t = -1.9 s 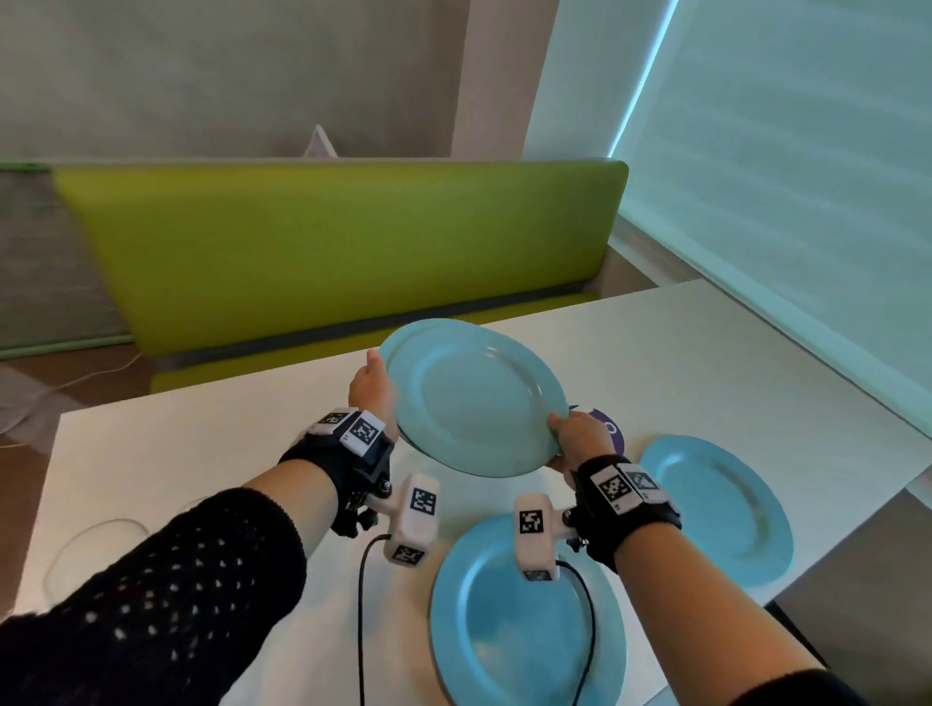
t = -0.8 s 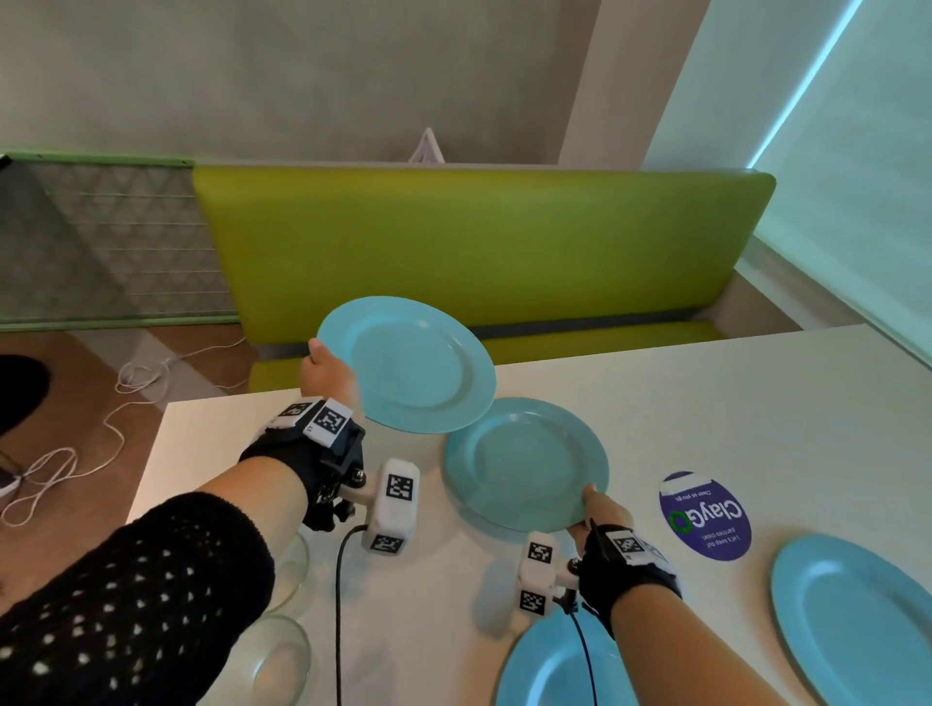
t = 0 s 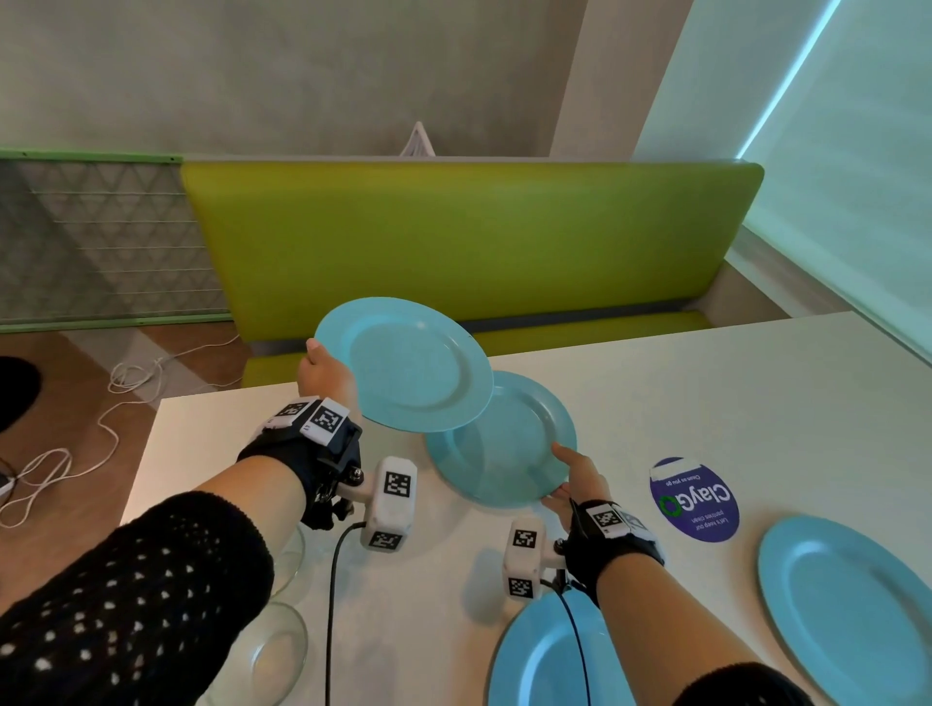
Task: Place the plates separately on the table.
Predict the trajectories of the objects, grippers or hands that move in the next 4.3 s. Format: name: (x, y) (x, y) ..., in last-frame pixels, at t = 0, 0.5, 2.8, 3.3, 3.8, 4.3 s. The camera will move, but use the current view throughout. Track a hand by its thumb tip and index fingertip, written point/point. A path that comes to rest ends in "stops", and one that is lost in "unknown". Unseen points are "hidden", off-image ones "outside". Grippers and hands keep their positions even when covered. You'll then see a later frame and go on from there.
light blue plate: (403, 364) (399, 370) (691, 415) (687, 402) stops
left hand: (305, 342)/(317, 356) (300, 346)/(313, 361) (538, 403)/(531, 413) stops
right hand: (543, 453)/(551, 460) (538, 442)/(544, 451) (748, 459)/(737, 462) (731, 421)/(721, 443) (741, 411)/(736, 441) (718, 415)/(713, 435)

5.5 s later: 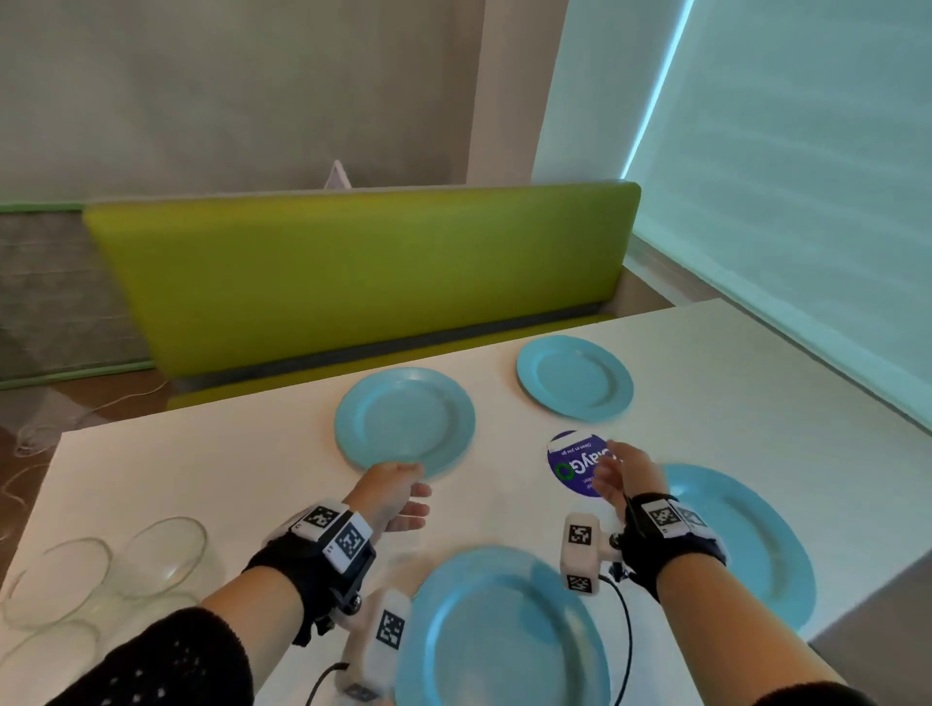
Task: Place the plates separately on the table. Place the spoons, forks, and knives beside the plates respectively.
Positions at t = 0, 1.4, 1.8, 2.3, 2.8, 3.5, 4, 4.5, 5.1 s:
bunch of gold cutlery: hidden outside outside outside (400, 664) (497, 550) (499, 535) (497, 530) (504, 528)
gold spoon: hidden hidden hidden hidden hidden (609, 597) (596, 611) (590, 615) (586, 615)
left hand: (421, 465)/(424, 473) outside outside outside (408, 679)/(404, 705) (510, 555)/(512, 565) (512, 539)/(514, 545) stops
right hand: (606, 448)/(605, 454) outside outside outside (416, 663)/(401, 678) (606, 594)/(607, 601) (601, 607)/(604, 624) (597, 607)/(597, 622) (595, 603)/(591, 612)

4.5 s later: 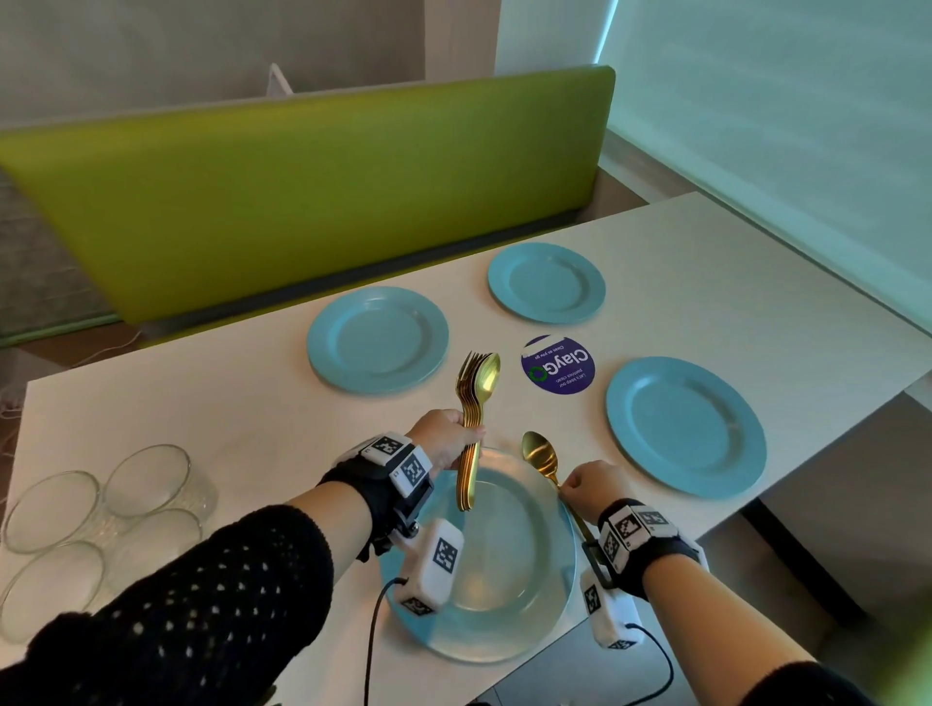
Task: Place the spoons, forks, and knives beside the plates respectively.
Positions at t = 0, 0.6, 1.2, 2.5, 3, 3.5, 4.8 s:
bunch of gold cutlery: (472, 428) (478, 425) (488, 414) (589, 348) (588, 344) (581, 344) (569, 355)
gold spoon: hidden hidden hidden (741, 355) (733, 376) (726, 377) (761, 363)
left hand: (484, 430)/(484, 435) (490, 428)/(488, 433) (501, 416)/(499, 420) (599, 352)/(602, 348) (599, 347)/(601, 343) (592, 346)/(595, 343) (591, 364)/(585, 370)
right hand: (569, 485)/(569, 498) (567, 482)/(564, 491) (605, 449)/(595, 452) (734, 358)/(732, 367) (736, 375)/(733, 386) (734, 386)/(733, 398) (587, 351)/(576, 355)

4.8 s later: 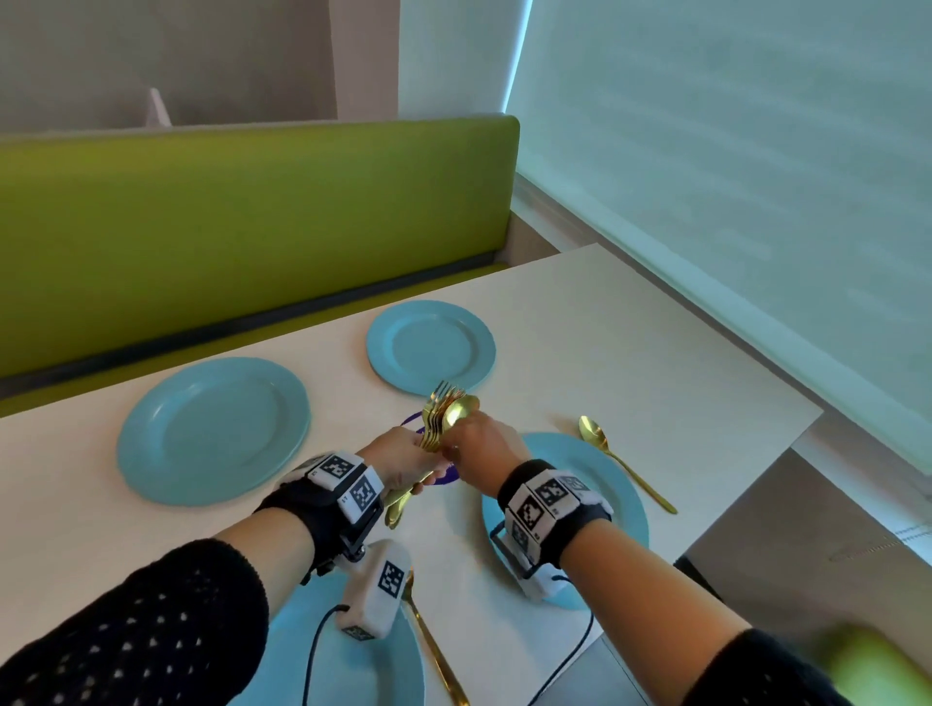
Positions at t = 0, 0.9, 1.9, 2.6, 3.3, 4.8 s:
bunch of gold cutlery: (428, 451) (301, 393) (329, 365) (328, 367) (326, 370) (146, 402)
gold spoon: hidden (464, 336) (488, 322) stops
left hand: (450, 464)/(442, 473) (307, 385)/(316, 394) (332, 359)/(340, 365) (332, 361)/(340, 366) (342, 371)/(337, 371) (153, 404)/(161, 402)
right hand: (448, 447)/(439, 448) (475, 338)/(475, 342) (501, 331)/(505, 337) (497, 328)/(494, 333) (366, 349)/(359, 346) (320, 398)/(331, 395)

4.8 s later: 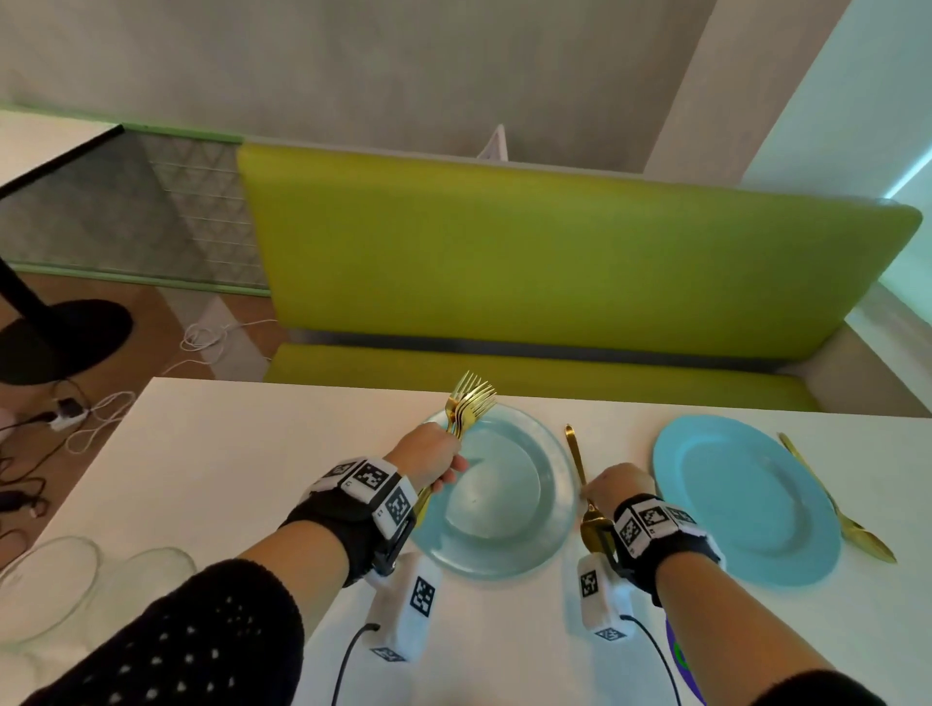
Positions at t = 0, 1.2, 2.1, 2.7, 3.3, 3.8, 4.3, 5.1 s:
bunch of gold cutlery: (447, 444) (460, 460) (513, 495) (506, 460) (505, 455) (498, 456) (503, 461) (424, 566)
left hand: (449, 447)/(460, 452) (464, 463)/(473, 470) (526, 508)/(531, 507) (514, 454)/(519, 462) (513, 448)/(518, 457) (508, 448)/(511, 454) (513, 452)/(516, 460) (443, 610)/(438, 629)
right hand: (584, 497)/(591, 494) (589, 486)/(590, 490) (542, 495)/(531, 491) (636, 491)/(635, 494) (636, 488)/(654, 506) (642, 491)/(661, 497) (641, 480)/(673, 491) (453, 592)/(445, 570)

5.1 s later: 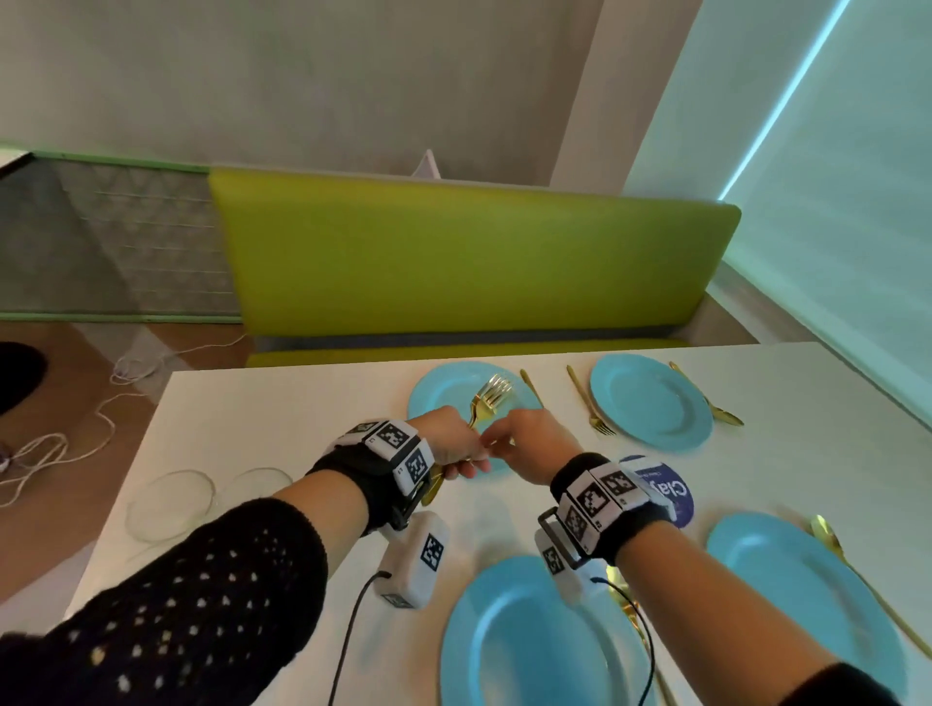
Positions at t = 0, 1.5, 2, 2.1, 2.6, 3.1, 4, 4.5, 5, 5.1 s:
bunch of gold cutlery: (466, 434) (323, 384) (314, 388) (314, 388) (318, 393) (357, 399) (553, 538) (577, 547) (566, 541) (568, 538)
gold fork: hidden (398, 441) (400, 424) stops
gold fork: hidden hidden hidden hidden hidden hidden (568, 530) (698, 610) (682, 614) (679, 612)
left hand: (482, 457)/(483, 465) (328, 374)/(338, 386) (320, 377)/(330, 388) (319, 378)/(329, 388) (323, 384)/(333, 393) (363, 391)/(372, 399) (567, 543)/(565, 542) (586, 542)/(593, 552) (574, 536)/(583, 546) (577, 533)/(586, 543)
right hand: (489, 443)/(477, 438) (399, 433)/(416, 441) (401, 429)/(420, 419) (399, 426)/(424, 417) (396, 422)/(422, 418) (391, 400)/(409, 412) (565, 523)/(561, 533) (692, 591)/(692, 599) (686, 614)/(688, 616) (690, 611)/(689, 612)

